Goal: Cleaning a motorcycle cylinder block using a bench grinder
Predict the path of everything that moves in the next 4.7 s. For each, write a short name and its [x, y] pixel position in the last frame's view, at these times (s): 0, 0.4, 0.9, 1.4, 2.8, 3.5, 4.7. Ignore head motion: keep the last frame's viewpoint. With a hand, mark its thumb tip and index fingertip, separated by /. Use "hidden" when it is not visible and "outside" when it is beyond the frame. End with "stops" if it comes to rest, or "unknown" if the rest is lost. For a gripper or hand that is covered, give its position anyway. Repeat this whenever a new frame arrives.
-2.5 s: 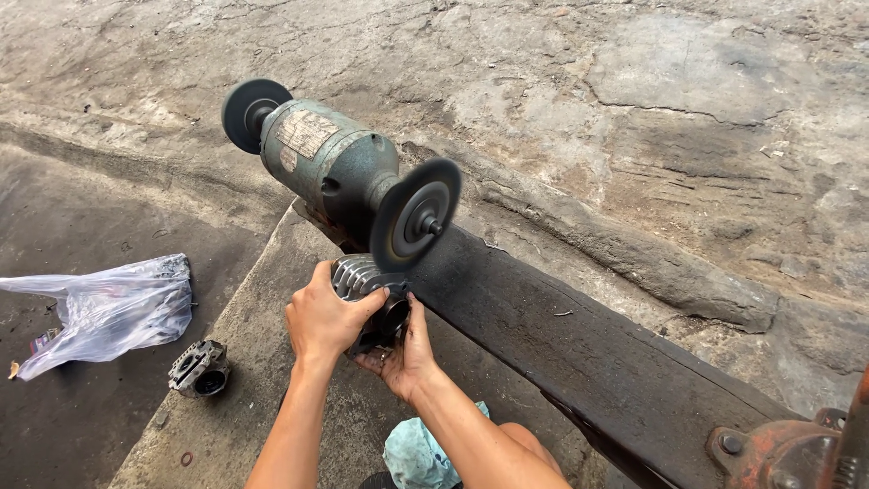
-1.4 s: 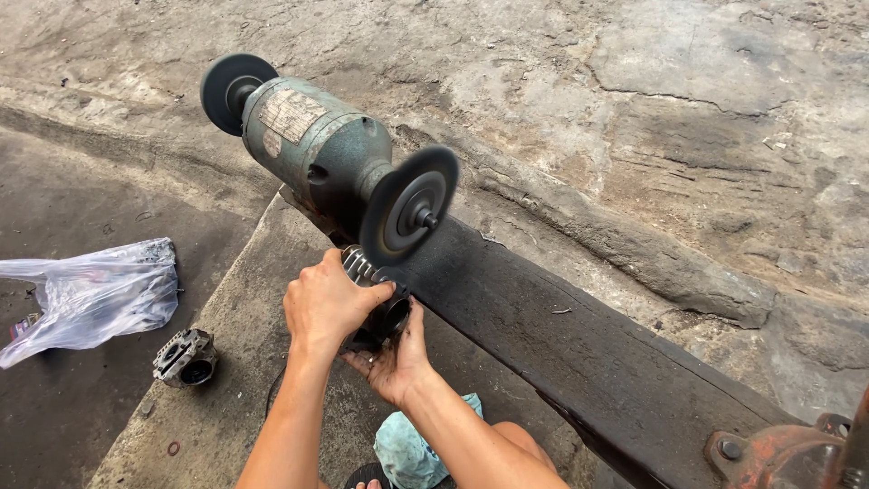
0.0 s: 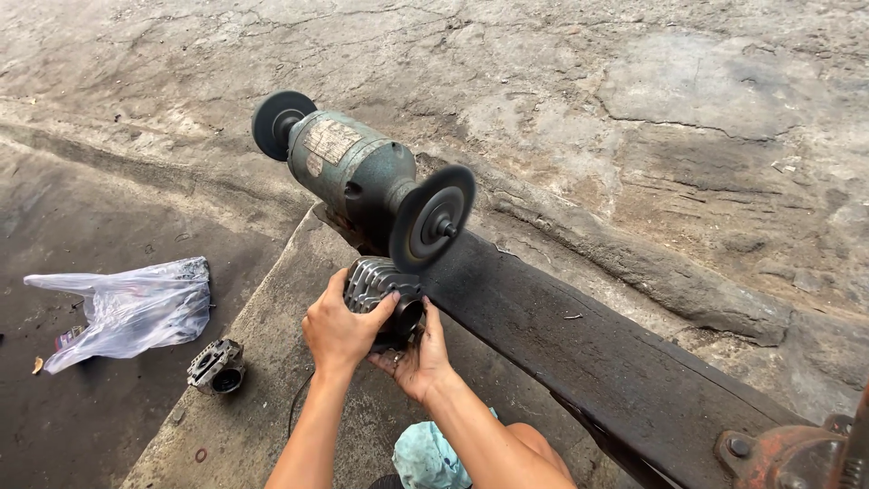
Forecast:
finned metal motorcycle cylinder block: [384, 299] [391, 296] [399, 293] [389, 292] [401, 298] [407, 298] [397, 302]
left hand: [393, 299]/[351, 276] [401, 297]/[359, 268] [412, 294]/[370, 266] [402, 298]/[361, 266] [411, 294]/[371, 273] [416, 294]/[382, 279] [405, 303]/[368, 276]
right hand: [424, 292]/[399, 313] [427, 289]/[400, 312] [434, 294]/[398, 314] [428, 294]/[398, 315] [442, 300]/[395, 316] stops

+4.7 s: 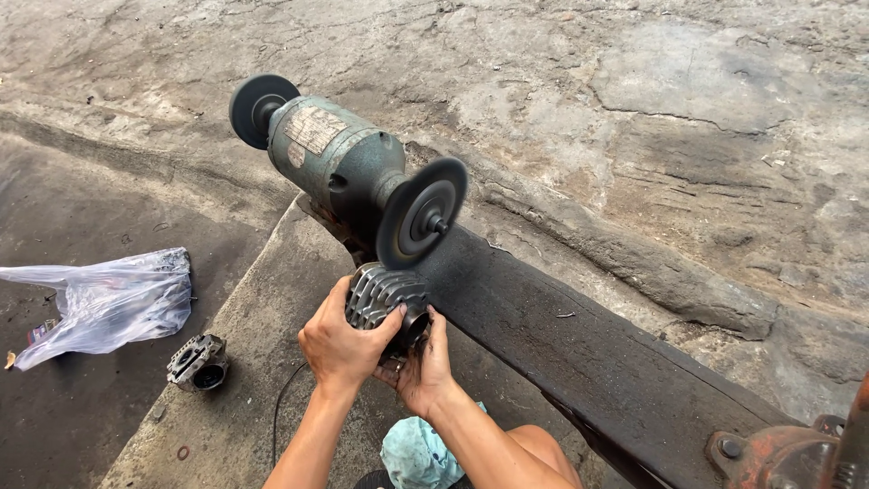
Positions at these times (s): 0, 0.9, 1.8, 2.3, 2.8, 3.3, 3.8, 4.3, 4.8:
finned metal motorcycle cylinder block: [388, 306] [401, 304] [374, 317] [390, 309] [398, 305] [401, 306] [394, 307] [372, 319] [380, 316]
left hand: [396, 307]/[358, 278] [410, 302]/[376, 279] [380, 331]/[335, 292] [399, 313]/[358, 279] [405, 309]/[369, 275] [409, 308]/[375, 277] [402, 305]/[359, 273] [382, 330]/[334, 299] [390, 323]/[342, 297]
right hand: [433, 308]/[385, 316] [439, 311]/[388, 322] [420, 323]/[371, 326] [435, 313]/[386, 317] [439, 313]/[387, 321] [440, 316]/[389, 323] [433, 312]/[384, 318] [423, 323]/[371, 324] [432, 314]/[380, 323]

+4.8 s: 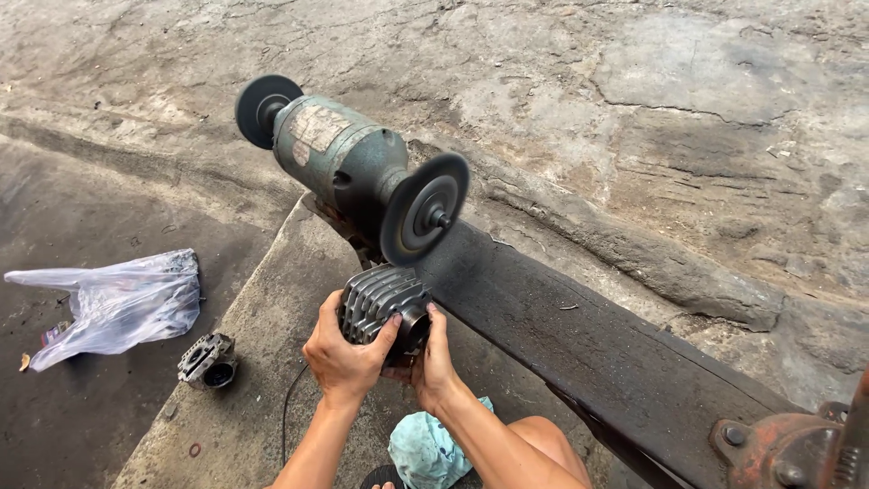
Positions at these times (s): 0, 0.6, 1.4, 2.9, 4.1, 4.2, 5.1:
left hand: [394, 316]/[347, 291] [392, 318]/[344, 291] [406, 299]/[363, 270] [393, 334]/[357, 302] [405, 312]/[370, 289] stops
right hand: [435, 307]/[384, 318] [433, 308]/[380, 317] [443, 304]/[392, 314] [409, 324]/[405, 309] [414, 298]/[406, 319] stops

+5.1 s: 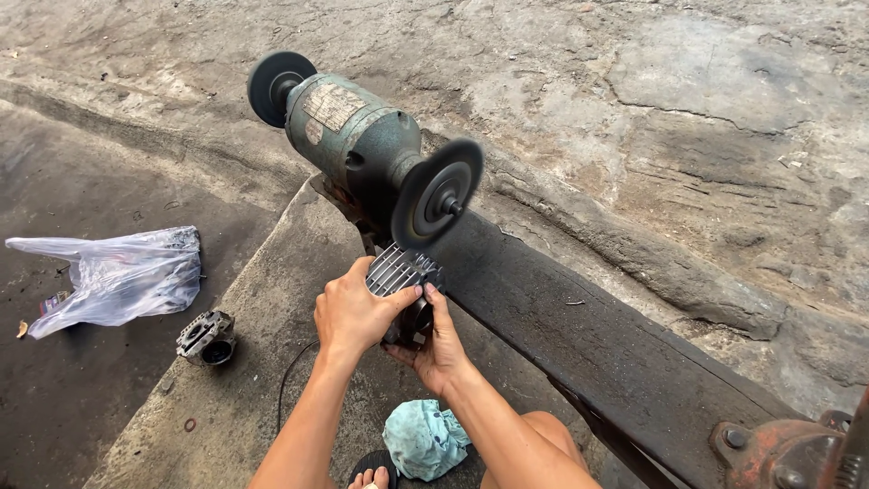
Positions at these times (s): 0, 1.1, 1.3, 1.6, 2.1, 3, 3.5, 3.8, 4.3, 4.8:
finned metal motorcycle cylinder block: [405, 284] [394, 283] [396, 281] [396, 281] [394, 278] [385, 276] [389, 275] [379, 278] [372, 263] [368, 267]
left hand: [415, 293]/[378, 268] [401, 294]/[364, 269] [403, 290]/[365, 266] [402, 293]/[365, 265] [401, 287]/[363, 262] [387, 287]/[350, 260] [393, 286]/[356, 260] [386, 285]/[345, 261] [383, 261]/[337, 248] [378, 267]/[332, 255]
right hand: [425, 281]/[410, 303] [411, 282]/[415, 291] [410, 279]/[415, 289] [408, 281]/[414, 290] [409, 278]/[412, 287] [398, 275]/[402, 284] [401, 274]/[405, 281] [387, 282]/[402, 275] [383, 271]/[390, 265] [375, 277]/[387, 265]

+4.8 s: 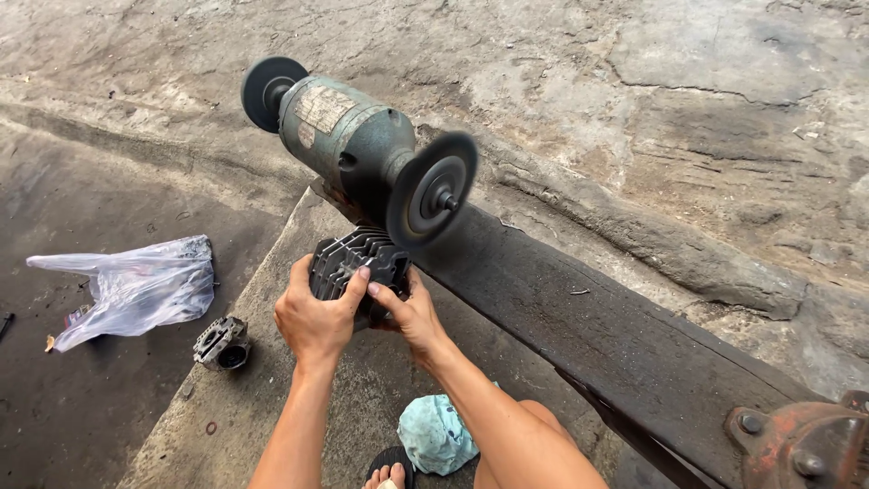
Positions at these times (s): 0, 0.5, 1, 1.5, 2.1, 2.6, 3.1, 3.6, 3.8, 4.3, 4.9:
finned metal motorcycle cylinder block: [358, 272] [360, 270] [369, 290] [383, 296] [388, 291] [395, 288] [402, 286] [379, 293] [375, 296] [383, 282] [397, 279]
left hand: [368, 271]/[323, 261] [370, 264]/[327, 265] [373, 302]/[334, 273] [393, 305]/[352, 274] [402, 295]/[356, 269] [408, 287]/[363, 262] [415, 286]/[374, 260] [395, 306]/[347, 274] [390, 311]/[343, 279] [403, 283]/[353, 265] [409, 271]/[364, 255]
right hand: [364, 281]/[379, 268] [366, 277]/[380, 272] [355, 319]/[394, 281] [368, 317]/[396, 293] [388, 304]/[404, 288] [395, 296]/[408, 288] [409, 291]/[417, 291] [380, 315]/[399, 293] [376, 320]/[398, 288] [386, 292]/[397, 282] [407, 283]/[410, 285]

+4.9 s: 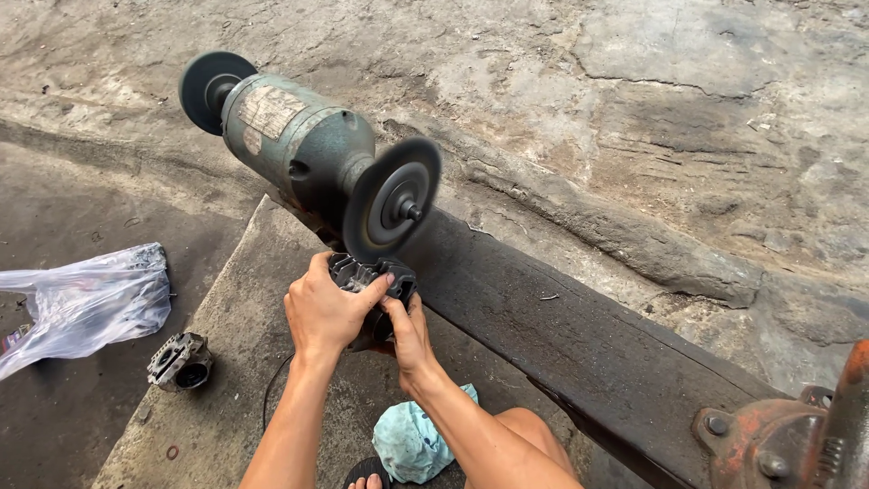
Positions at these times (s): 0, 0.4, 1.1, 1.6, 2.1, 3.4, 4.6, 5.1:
finned metal motorcycle cylinder block: [372, 288] [369, 286] [352, 289] [360, 286] [370, 285] [364, 281] [359, 283] [331, 311]
left hand: [385, 281]/[337, 264] [384, 286]/[334, 260] [367, 290]/[315, 266] [373, 285]/[324, 257] [381, 286]/[343, 254] [380, 284]/[337, 252] [370, 280]/[327, 250] [340, 330]/[301, 288]
right hand: [383, 293]/[387, 293] [373, 293]/[380, 291] [360, 298]/[373, 287] [364, 293]/[373, 285] [376, 288]/[379, 294] [370, 286]/[374, 293] [367, 282]/[374, 290] [323, 361]/[367, 283]

